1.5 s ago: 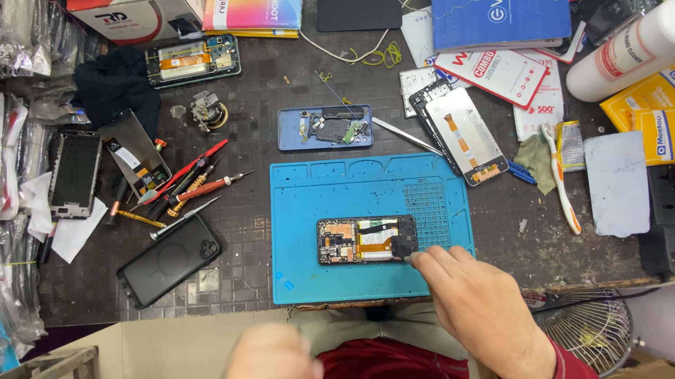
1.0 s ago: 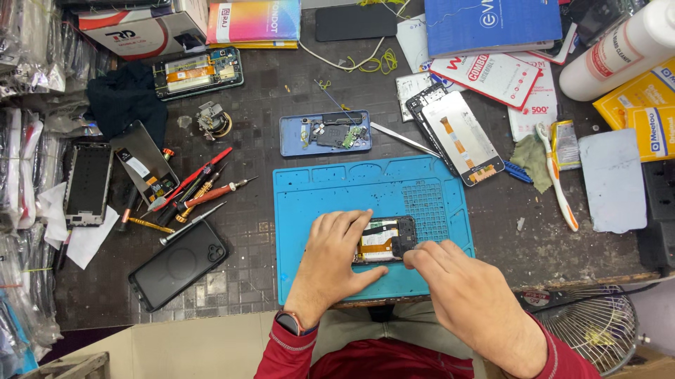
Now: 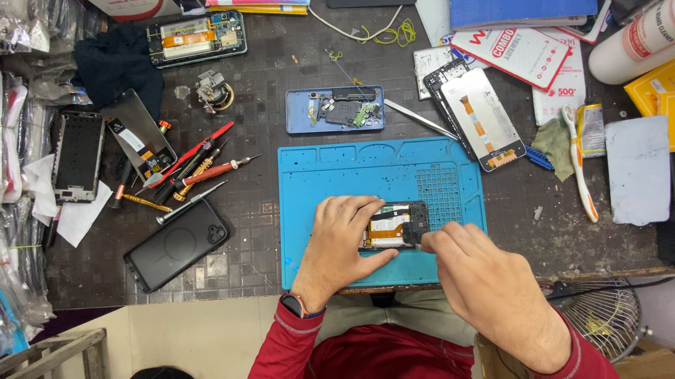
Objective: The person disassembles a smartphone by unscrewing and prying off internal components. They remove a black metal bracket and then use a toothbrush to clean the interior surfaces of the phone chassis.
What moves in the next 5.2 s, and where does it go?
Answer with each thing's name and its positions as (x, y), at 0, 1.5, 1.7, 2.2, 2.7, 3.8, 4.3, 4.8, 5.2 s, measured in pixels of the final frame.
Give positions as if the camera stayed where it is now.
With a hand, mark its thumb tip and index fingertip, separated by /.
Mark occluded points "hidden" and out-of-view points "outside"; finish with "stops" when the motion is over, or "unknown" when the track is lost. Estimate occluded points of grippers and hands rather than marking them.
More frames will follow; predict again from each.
pink precision screwdriver: (424, 246) (454, 248) (457, 242) (498, 222) (557, 179) hidden (546, 180) stops
blue utility knife: (534, 156) (534, 156) (534, 156) (534, 156) (534, 156) (587, 112) (602, 133) (570, 189) (508, 199)
left hand: (394, 255)/(379, 203) (394, 254)/(380, 205) (404, 261)/(395, 225) (391, 229)/(393, 221) (364, 183)/(367, 173) (362, 193)/(361, 174) (361, 191)/(360, 174) (377, 204)/(371, 182) (406, 256)/(394, 196)
right hand: (441, 263)/(432, 242) (454, 256)/(451, 240) (467, 252)/(469, 238) (504, 230)/(516, 222) (547, 193)/(560, 204) (576, 152)/(588, 147) (605, 153)/(615, 149) (581, 190)/(572, 183) (484, 210)/(489, 192)

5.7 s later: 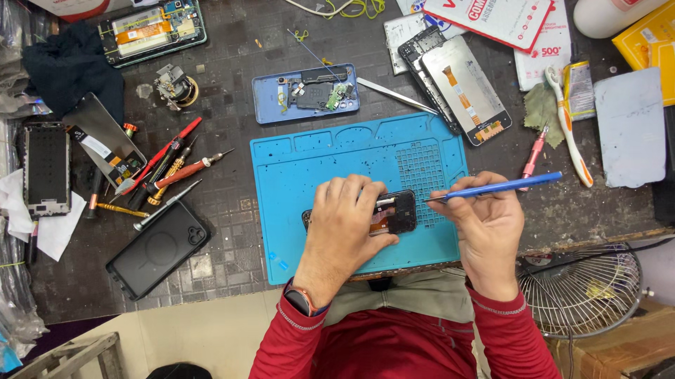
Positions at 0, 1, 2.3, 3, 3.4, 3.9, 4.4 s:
blue utility knife: (499, 187) (496, 152) (413, 133) (484, 176) (484, 186) (489, 183) (481, 156)
right hand: (453, 197)/(472, 180) (456, 168)/(455, 163) (416, 158)/(412, 160) (437, 190)/(443, 178) (429, 198)/(446, 184) (431, 196)/(448, 183) (429, 188)/(442, 172)

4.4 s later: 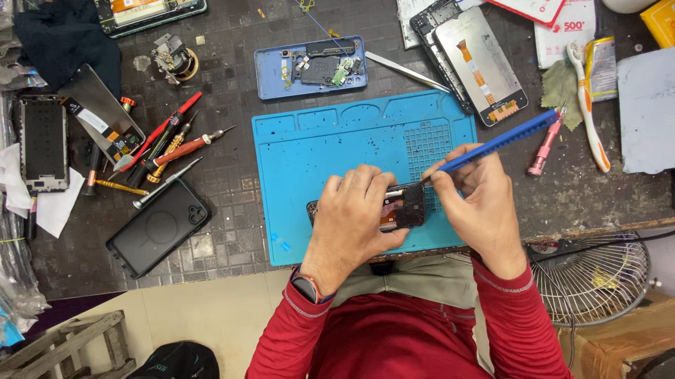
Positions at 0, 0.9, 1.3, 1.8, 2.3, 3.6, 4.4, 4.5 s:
opened black smartphone chassis: (367, 211) (384, 224) (391, 245) (408, 284) (408, 283) (402, 261) (394, 215) (396, 214)
blue utility knife: (496, 143) (548, 188) (558, 213) (584, 278) (579, 290) (539, 177) (516, 149) (510, 136)
left hand: (402, 226)/(390, 181) (414, 204)/(391, 184) (391, 210)/(402, 198) (392, 241)/(411, 237) (368, 231)/(413, 235) (351, 200)/(432, 198) (361, 155)/(419, 154) (362, 155)/(419, 153)
right hand: (437, 174)/(451, 157) (477, 190)/(498, 183) (474, 217)/(500, 210) (485, 239)/(528, 240) (476, 245)/(527, 240) (449, 200)/(450, 194) (432, 150)/(431, 143) (428, 145)/(424, 140)

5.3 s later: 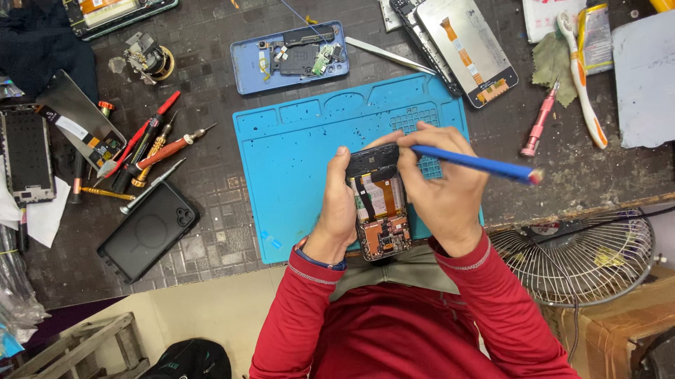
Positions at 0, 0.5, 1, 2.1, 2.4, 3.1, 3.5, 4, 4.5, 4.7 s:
blue utility knife: (471, 162) (460, 106) (489, 137) (480, 120) (486, 126) (444, 93) (462, 85) (452, 108) (389, 153) (387, 140)
left hand: (342, 144)/(400, 136) (342, 144)/(397, 135) (343, 144)/(402, 137) (344, 144)/(392, 143) (347, 143)/(393, 146) (345, 141)/(394, 145) (343, 141)/(393, 145) (343, 144)/(394, 145) (338, 147)/(392, 142) (342, 149)/(387, 143)
right hand: (404, 143)/(408, 132) (411, 135)/(403, 132) (411, 146)/(409, 138) (407, 142)/(405, 136) (409, 143)/(406, 137) (396, 125)/(390, 129) (406, 133)/(400, 132) (436, 132)/(433, 132) (400, 160)/(407, 150) (403, 156)/(413, 151)

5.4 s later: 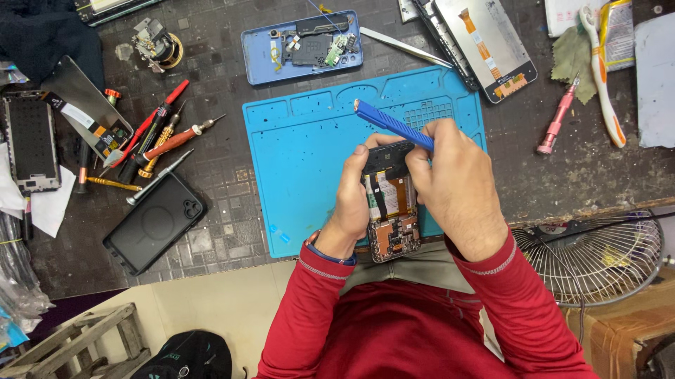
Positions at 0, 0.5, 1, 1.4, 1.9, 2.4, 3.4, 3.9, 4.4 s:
blue utility knife: (397, 126) (442, 126) (400, 154) (453, 94) (543, 59) (561, 115) (397, 163) (404, 146) (510, 82)
left hand: (360, 145)/(404, 148) (355, 144)/(402, 144) (362, 150)/(406, 148) (358, 147)/(409, 150) (354, 142)/(415, 148) (360, 145)/(417, 151) (364, 146)/(413, 156) (370, 150)/(421, 164) (366, 149)/(416, 155)
right hand: (419, 150)/(428, 142) (444, 136)/(444, 128) (417, 166)/(426, 151) (469, 111)/(479, 99) (503, 111)/(499, 112) (485, 134)/(486, 127) (415, 169)/(426, 157) (424, 160)/(432, 149) (500, 111)/(509, 108)

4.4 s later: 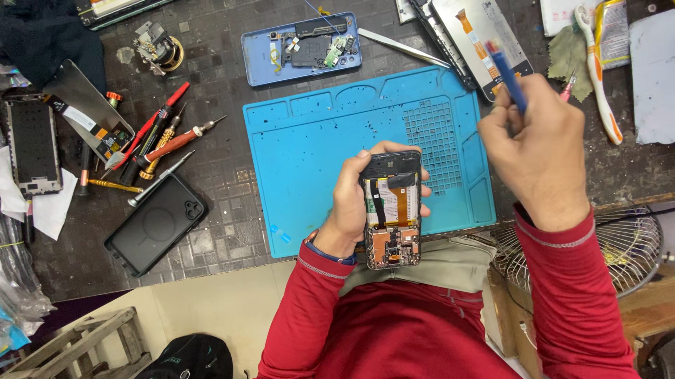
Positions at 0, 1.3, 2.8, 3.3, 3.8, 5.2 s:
blue utility knife: (507, 80) (520, 181) (489, 149) (514, 161) (513, 155) (479, 124)
right hand: (498, 109)/(506, 106) (450, 155)/(480, 155) (439, 135)/(447, 142) (474, 147)/(461, 141) (443, 153)/(459, 141) (441, 138)/(436, 136)

